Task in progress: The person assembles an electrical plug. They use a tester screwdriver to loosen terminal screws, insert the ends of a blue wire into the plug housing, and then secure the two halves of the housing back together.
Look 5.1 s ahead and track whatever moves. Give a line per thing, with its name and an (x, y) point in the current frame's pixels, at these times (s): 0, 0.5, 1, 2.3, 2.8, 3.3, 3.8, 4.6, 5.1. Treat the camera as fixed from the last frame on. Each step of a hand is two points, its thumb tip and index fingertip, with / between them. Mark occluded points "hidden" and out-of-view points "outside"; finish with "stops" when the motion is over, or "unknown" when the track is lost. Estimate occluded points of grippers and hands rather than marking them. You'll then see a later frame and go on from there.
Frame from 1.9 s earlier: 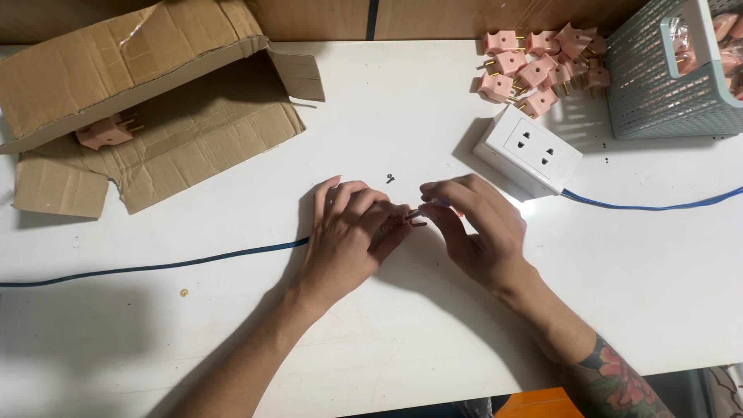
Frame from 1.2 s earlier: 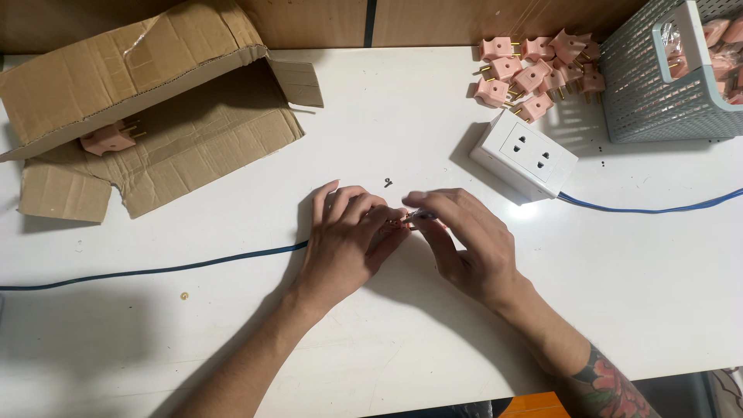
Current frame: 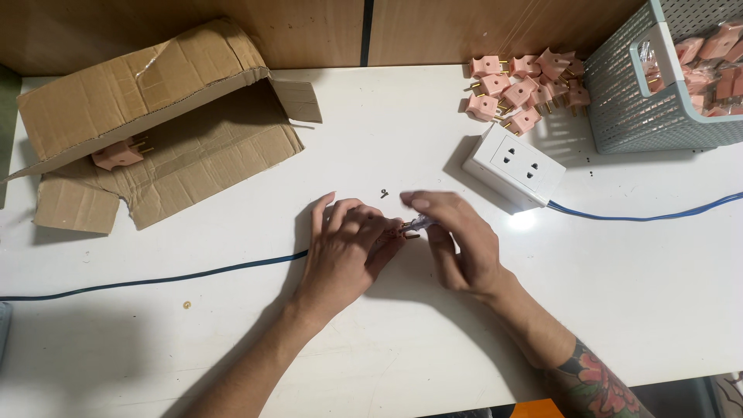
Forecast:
clear-handled tester screwdriver: (418, 223) (410, 228) hidden (458, 200) (439, 173) (432, 181) stops
pink plug cover half: hidden hidden hidden (442, 222) (442, 222) (442, 222) (457, 231) (439, 214) (428, 219)
left hand: (403, 243)/(393, 229) (404, 244)/(391, 234) (401, 242)/(388, 235) (405, 243)/(395, 224) (405, 247)/(400, 221) (402, 245)/(400, 222) (402, 243)/(400, 224) (381, 243)/(379, 226) (381, 240)/(377, 225)
right hand: (434, 221)/(414, 203) (413, 225)/(405, 213) (405, 228)/(398, 220) (457, 201)/(462, 180) (452, 190)/(449, 169) (435, 235)/(439, 206) (442, 251)/(446, 225) (442, 226)/(430, 208) (432, 233)/(424, 208)

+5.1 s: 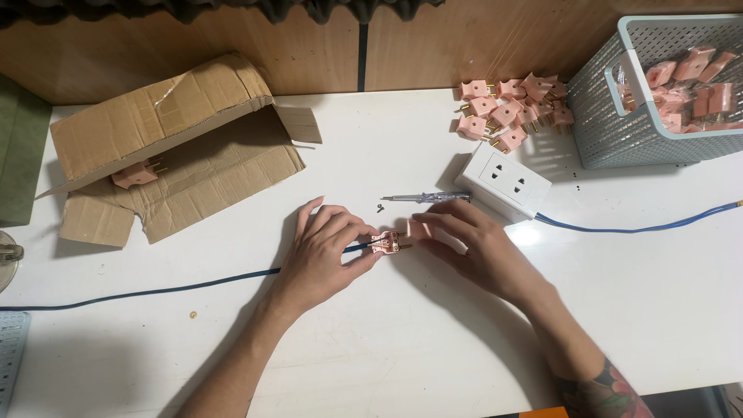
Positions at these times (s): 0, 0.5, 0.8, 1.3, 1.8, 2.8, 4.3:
pink plug body with brass prongs: (385, 243) (390, 248) (389, 244) (394, 243) (394, 253) (390, 260) (384, 276)
pink plug cover half: (419, 230) (391, 245) (391, 239) (393, 238) (393, 245) (390, 254) hidden
left hand: (377, 252)/(374, 238) (382, 257)/(378, 241) (381, 253)/(383, 232) (381, 247)/(378, 230) (386, 253)/(387, 244) (384, 254)/(380, 253) (371, 275)/(372, 284)
right hand: (426, 245)/(418, 221) (398, 260)/(387, 243) (400, 257)/(388, 245) (402, 253)/(392, 227) (404, 253)/(400, 239) (393, 265)/(395, 249) (387, 209)/(389, 203)

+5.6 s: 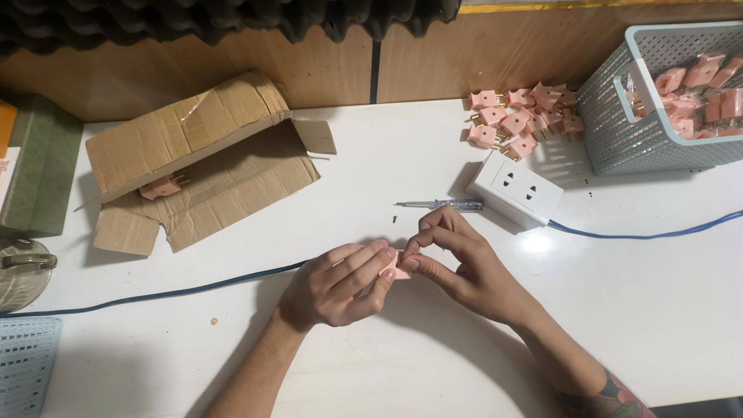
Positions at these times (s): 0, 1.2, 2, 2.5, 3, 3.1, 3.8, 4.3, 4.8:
clear-handled tester screwdriver: (439, 204) (439, 204) (439, 204) (439, 204) (439, 204) (441, 204) (415, 227) stops
pink plug body with brass prongs: (395, 266) (371, 218) (385, 226) (385, 223) (383, 220) (375, 216) (358, 202) (361, 204) (363, 207)
dark blue plug cable: (197, 289) (191, 309) (198, 304) (200, 302) (196, 304) (193, 305) stops
left hand: (394, 272)/(390, 279) (376, 227)/(369, 214) (384, 237)/(385, 223) (383, 240)/(389, 227) (379, 231)/(380, 221) (370, 226)/(374, 217) (358, 215)/(358, 208) (359, 217)/(358, 211) (360, 219)/(359, 214)
right hand: (408, 261)/(407, 255) (402, 227)/(400, 220) (403, 234)/(401, 229) (398, 230)/(395, 223) (434, 209)/(436, 189) (454, 209)/(453, 194) (425, 234)/(421, 225) (429, 235)/(410, 238) (431, 237)/(411, 239)

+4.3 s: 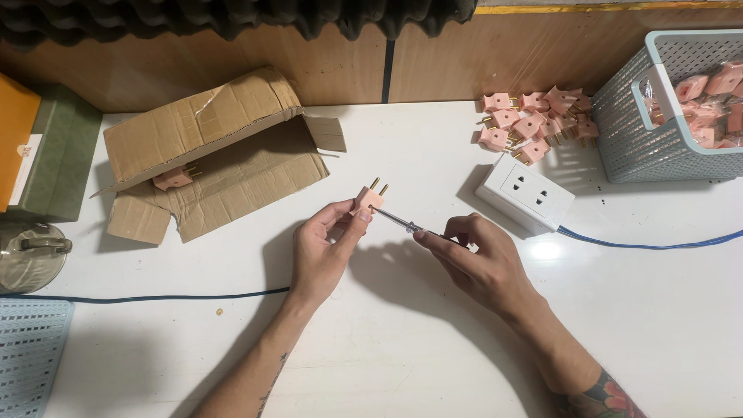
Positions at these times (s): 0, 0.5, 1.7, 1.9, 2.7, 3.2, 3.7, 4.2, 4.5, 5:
clear-handled tester screwdriver: (418, 230) (420, 231) (415, 238) (418, 243) (426, 247) (421, 245) (423, 248) (427, 250) (424, 246) (419, 252)
pink plug body with brass prongs: (369, 202) (371, 205) (381, 236) (381, 240) (390, 252) (388, 251) (392, 255) (394, 258) (389, 250) (385, 243)
left hand: (367, 215)/(366, 208) (368, 217)/(367, 212) (371, 237)/(372, 241) (365, 241)/(370, 248) (374, 255)/(377, 264) (372, 253)/(374, 263) (375, 256)/(378, 267) (376, 258)/(378, 269) (372, 254)/(374, 262) (372, 245)/(373, 254)
right hand: (437, 236)/(417, 237) (438, 237)/(418, 238) (419, 243)/(411, 240) (417, 252)/(422, 242) (421, 257)/(424, 243) (423, 251)/(421, 243) (429, 248)/(414, 247) (436, 248)/(414, 254) (422, 253)/(421, 243) (416, 260)/(414, 262)

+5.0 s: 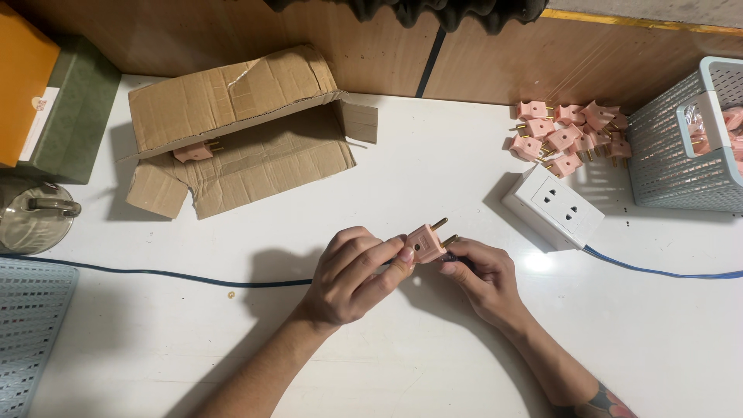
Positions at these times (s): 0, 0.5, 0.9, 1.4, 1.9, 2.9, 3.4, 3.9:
clear-handled tester screwdriver: (447, 255) (446, 263) (447, 277) (465, 212) (468, 218) stops
pink plug body with brass prongs: (424, 244) (427, 245) (424, 253) (386, 207) (408, 234) (430, 259) (452, 294) (454, 288)
dark blue plug cable: (218, 283) (225, 283) (235, 284) (233, 290) (234, 298) (241, 292) (266, 301) (260, 300)
white socket box with blue lead: hidden hidden hidden hidden (563, 219) (464, 284) (449, 288) (476, 295)
left hand: (410, 245)/(410, 254) (415, 244)/(416, 255) (410, 262)/(408, 262) (389, 224)/(373, 183) (397, 247)/(412, 213) (431, 272)/(438, 263) (456, 295)/(463, 282) (450, 302)/(443, 276)
right hand: (441, 262)/(437, 264) (453, 268)/(444, 292) (450, 274)/(456, 305) (472, 230)/(464, 206) (519, 220)/(536, 183) (453, 318)/(462, 253) (440, 319)/(445, 261) (479, 316)/(458, 291)

